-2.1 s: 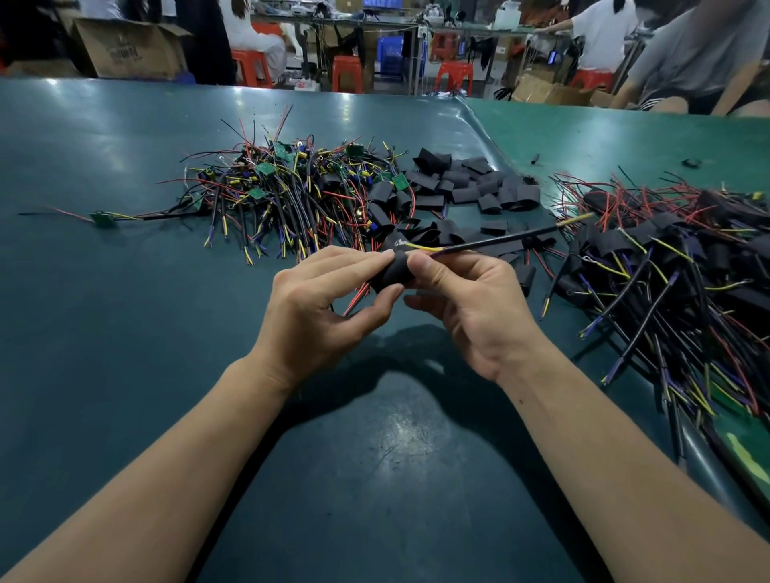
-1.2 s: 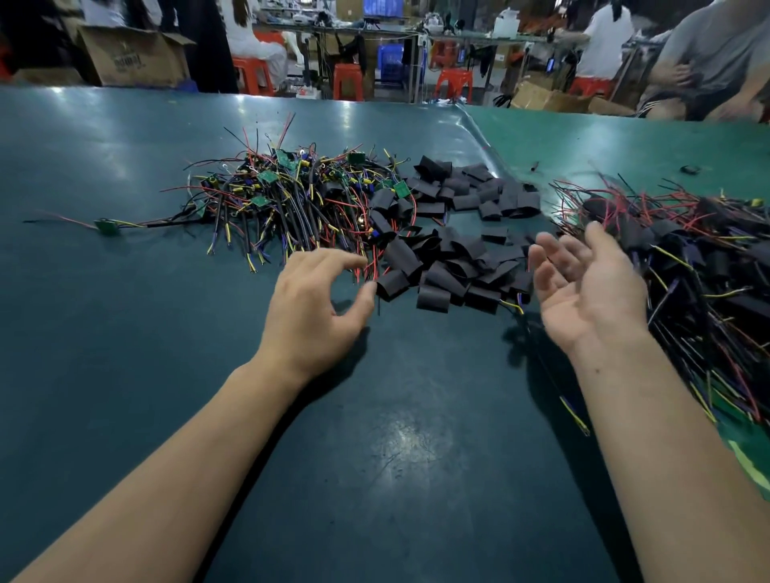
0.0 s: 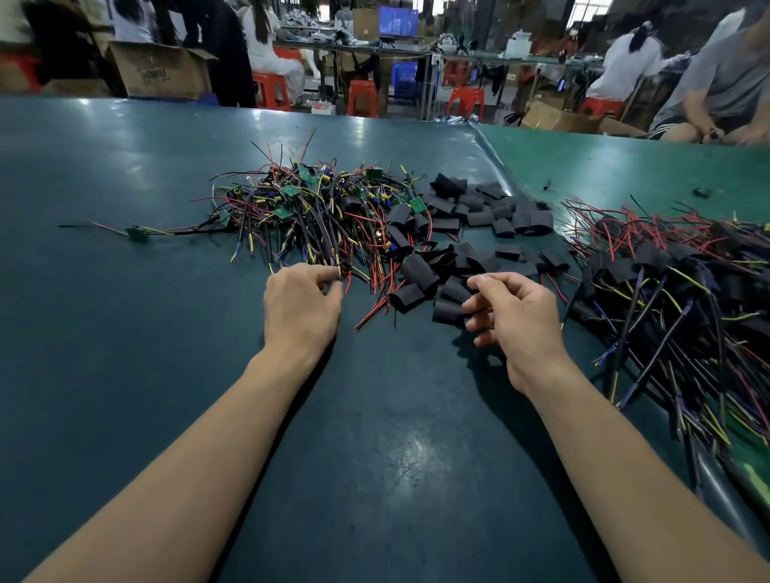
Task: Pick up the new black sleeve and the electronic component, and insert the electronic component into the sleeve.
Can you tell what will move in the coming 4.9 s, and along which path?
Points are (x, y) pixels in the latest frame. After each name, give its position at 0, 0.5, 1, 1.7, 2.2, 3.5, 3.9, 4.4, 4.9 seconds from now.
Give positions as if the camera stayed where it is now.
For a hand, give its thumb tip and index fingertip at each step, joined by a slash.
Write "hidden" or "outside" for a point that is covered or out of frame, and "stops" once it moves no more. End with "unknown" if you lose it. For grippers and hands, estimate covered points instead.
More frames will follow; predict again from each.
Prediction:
wired circuit board: hidden (389, 257) (468, 272) (487, 272) (504, 258) (509, 276) (516, 268) (454, 279) (433, 286)
black sleeve: (449, 313) (449, 313) (449, 313) (425, 339) (385, 279) (365, 270) (384, 278) (401, 293) (408, 298)
left hand: (335, 280)/(339, 281) (407, 289)/(412, 288) (427, 327)/(426, 301) (444, 343)/(445, 333) (391, 283)/(375, 260) (381, 279)/(367, 251) (391, 287)/(378, 255) (409, 303)/(403, 269) (415, 306)/(409, 273)
right hand: (476, 280)/(469, 285) (431, 305)/(432, 276) (523, 241)/(499, 268) (508, 251)/(490, 274) (513, 258)/(529, 237) (512, 264)/(526, 247) (526, 251)/(540, 256) (472, 278)/(467, 263) (439, 289)/(449, 283)

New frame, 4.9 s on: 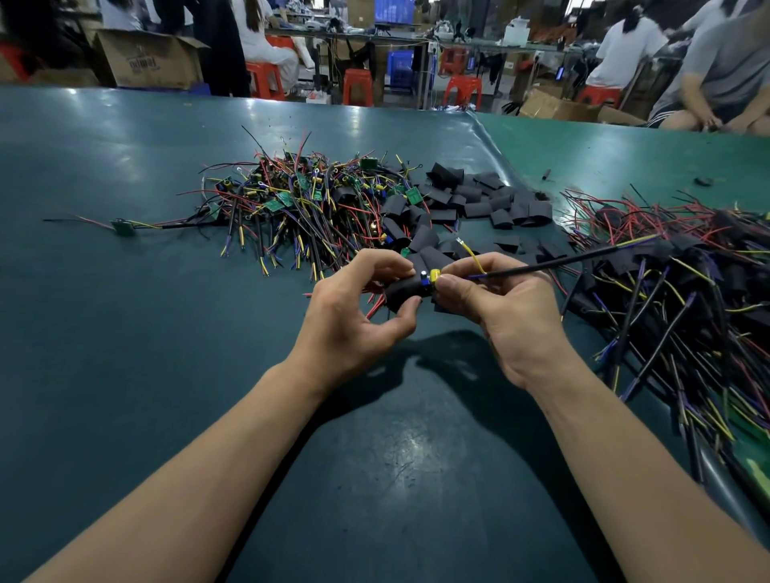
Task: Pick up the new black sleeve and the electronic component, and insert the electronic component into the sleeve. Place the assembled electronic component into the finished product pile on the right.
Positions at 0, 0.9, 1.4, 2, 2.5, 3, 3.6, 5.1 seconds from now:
wired circuit board: (430, 279) (427, 286) (434, 282) (387, 307) (386, 305) (402, 288) (399, 290) hidden
black sleeve: (404, 292) (407, 292) (414, 289) (380, 311) (381, 308) (389, 291) (381, 294) hidden
left hand: (412, 300)/(404, 265) (418, 307)/(423, 264) (396, 305)/(408, 262) (397, 307)/(378, 304) (406, 305)/(378, 314) (397, 312)/(400, 234) (379, 298)/(379, 261) (389, 299)/(371, 291)
right hand: (435, 282)/(446, 276) (436, 298)/(436, 276) (438, 292)/(446, 273) (392, 315)/(396, 300) (399, 316)/(390, 297) (407, 296)/(413, 277) (393, 304)/(400, 289) (647, 227)/(615, 245)

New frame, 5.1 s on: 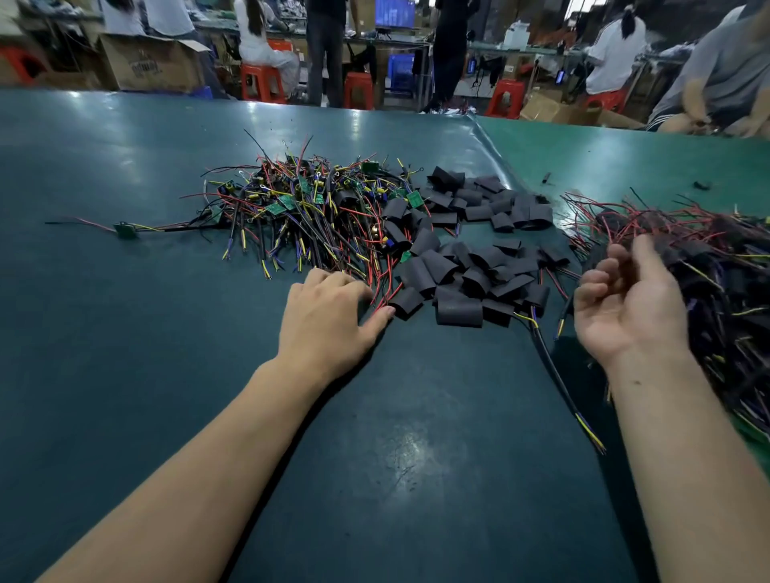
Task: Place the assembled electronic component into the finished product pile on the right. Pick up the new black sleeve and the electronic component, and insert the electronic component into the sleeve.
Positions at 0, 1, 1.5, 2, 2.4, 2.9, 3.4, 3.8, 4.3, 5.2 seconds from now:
wired circuit board: hidden (397, 258) (410, 269) (403, 269) (441, 285) (452, 309) (487, 248) (500, 241) (523, 237) (543, 241)
black sleeve: hidden hidden hidden hidden hidden hidden hidden (409, 308) (382, 290) (393, 260)
left hand: (391, 302)/(373, 294) (419, 295)/(409, 298) (381, 271)/(373, 238) (407, 282)/(403, 249) (425, 290)/(443, 262) (413, 301)/(425, 273) (427, 331)/(417, 315) (410, 315)/(401, 292) (392, 286)/(389, 269) (382, 277)/(375, 273)
right hand: (647, 231)/(615, 249) (408, 313)/(406, 270) (444, 265)/(433, 260) (459, 261)/(439, 260) (443, 250)/(411, 289) (440, 270)/(440, 260) (495, 246)/(488, 224) (510, 233)/(510, 228) (523, 231)/(532, 216) (542, 230)/(560, 213)

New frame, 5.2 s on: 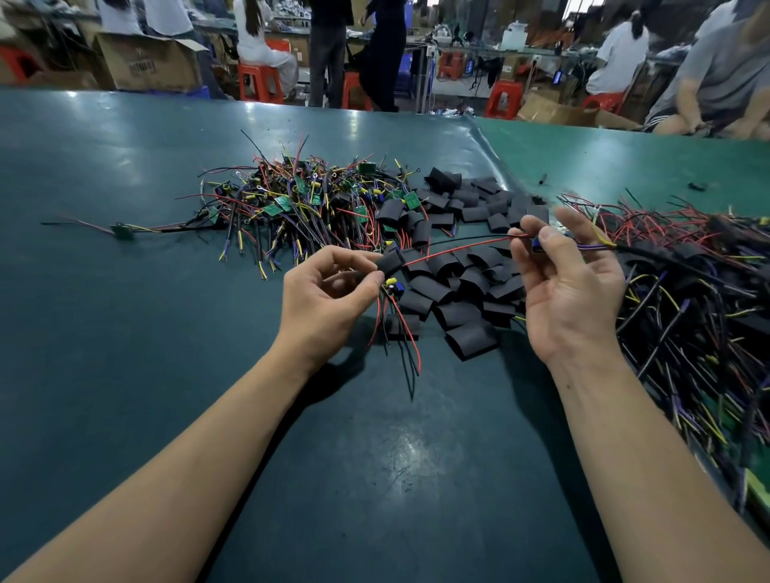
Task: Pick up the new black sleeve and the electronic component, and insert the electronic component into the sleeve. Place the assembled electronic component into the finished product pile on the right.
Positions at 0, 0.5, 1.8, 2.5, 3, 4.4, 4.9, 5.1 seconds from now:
wired circuit board: (538, 243) (529, 248) (438, 269) (427, 279) (425, 275) hidden hidden hidden
black sleeve: (389, 262) (386, 259) (406, 301) (399, 288) (402, 288) (629, 244) stops
left hand: (378, 279)/(371, 275) (379, 279)/(373, 271) (404, 314)/(406, 277) (401, 301)/(398, 283) (407, 303)/(403, 282) (332, 269)/(327, 278) (391, 294)/(366, 308) (379, 298)/(365, 307)
right hand: (537, 233)/(554, 215) (528, 239)/(539, 228) (447, 268)/(445, 253) (432, 280)/(433, 266) (424, 280)/(416, 282) (463, 274)/(456, 270) (460, 274)/(451, 273) (457, 276)/(448, 274)

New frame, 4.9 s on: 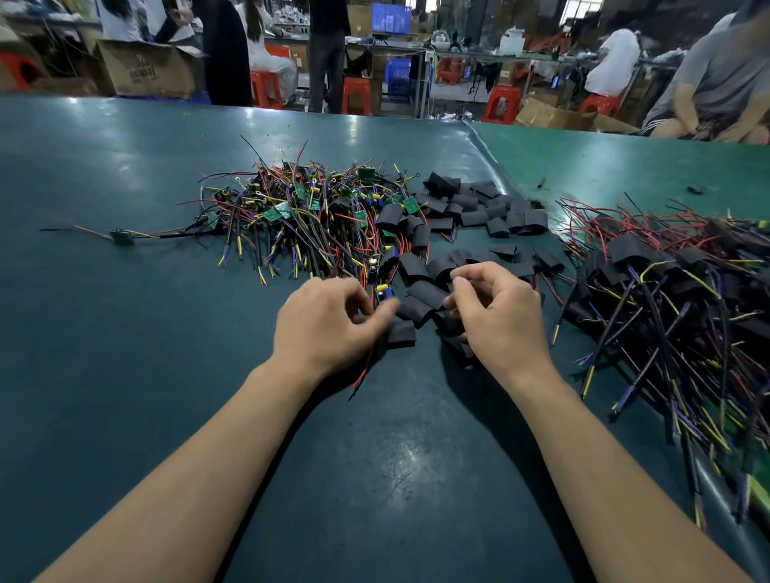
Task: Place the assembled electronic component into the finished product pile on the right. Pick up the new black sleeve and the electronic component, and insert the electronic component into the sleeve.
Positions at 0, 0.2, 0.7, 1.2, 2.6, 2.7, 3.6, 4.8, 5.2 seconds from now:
wired circuit board: (384, 292) (383, 292) (423, 287) (512, 261) (509, 247) (509, 247) (530, 258) (430, 278) (420, 281)
black sleeve: (401, 333) (401, 333) (390, 329) (381, 325) (379, 294) (376, 293) (386, 292) (394, 300) (394, 296)
left hand: (390, 300)/(365, 313) (379, 303)/(364, 312) (416, 304)/(413, 303) (406, 332)/(402, 312) (397, 301)/(386, 266) (393, 299)/(384, 264) (401, 300)/(386, 258) (410, 308)/(403, 267) (411, 305)/(401, 268)
right hand: (459, 279)/(450, 278) (456, 280)/(447, 279) (416, 307)/(417, 250) (519, 247)/(508, 244) (518, 232)/(495, 228) (520, 233)/(497, 229) (495, 256)/(509, 252) (425, 279)/(436, 261) (431, 282)/(433, 270)

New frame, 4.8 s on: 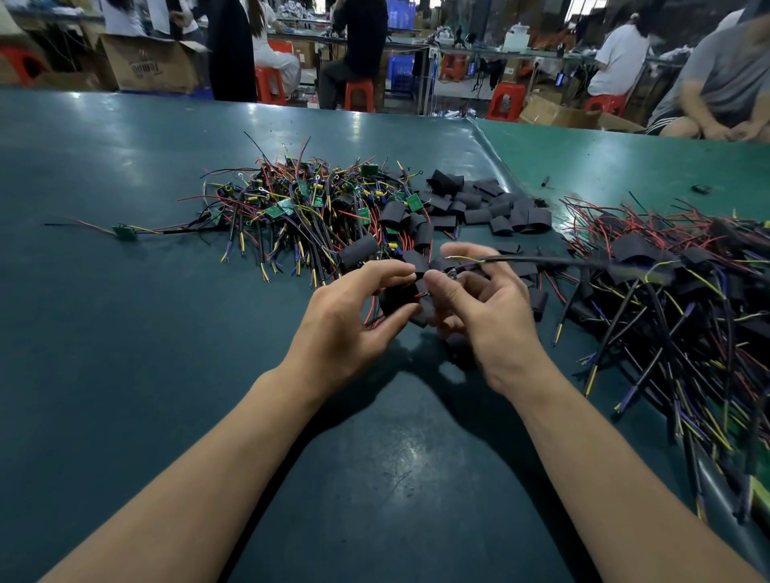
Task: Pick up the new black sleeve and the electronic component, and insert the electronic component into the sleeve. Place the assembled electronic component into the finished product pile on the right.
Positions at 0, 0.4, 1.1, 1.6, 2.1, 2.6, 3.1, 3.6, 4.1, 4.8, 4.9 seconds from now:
wired circuit board: (433, 275) (424, 278) (415, 282) (414, 287) (412, 284) (397, 295) (384, 303) (407, 283) (426, 281) hidden hidden
black sleeve: (398, 297) (397, 293) (390, 295) (391, 295) (394, 291) (383, 302) (375, 308) (390, 288) (412, 286) hidden hidden
left hand: (413, 305)/(407, 264) (414, 303)/(405, 265) (406, 301)/(403, 268) (408, 301)/(409, 273) (416, 303)/(398, 287) (387, 314)/(399, 273) (379, 299)/(384, 272) (385, 304)/(393, 256) (400, 307)/(400, 272) (376, 292)/(362, 266) (377, 297)/(371, 283)
right hand: (429, 276)/(439, 259) (434, 279)/(437, 268) (422, 286)/(426, 286) (415, 291)/(420, 287) (421, 289)/(421, 283) (403, 303)/(404, 294) (389, 309)/(383, 297) (412, 287)/(396, 282) (423, 279)/(423, 291) (580, 241)/(577, 234) (546, 249)/(546, 236)

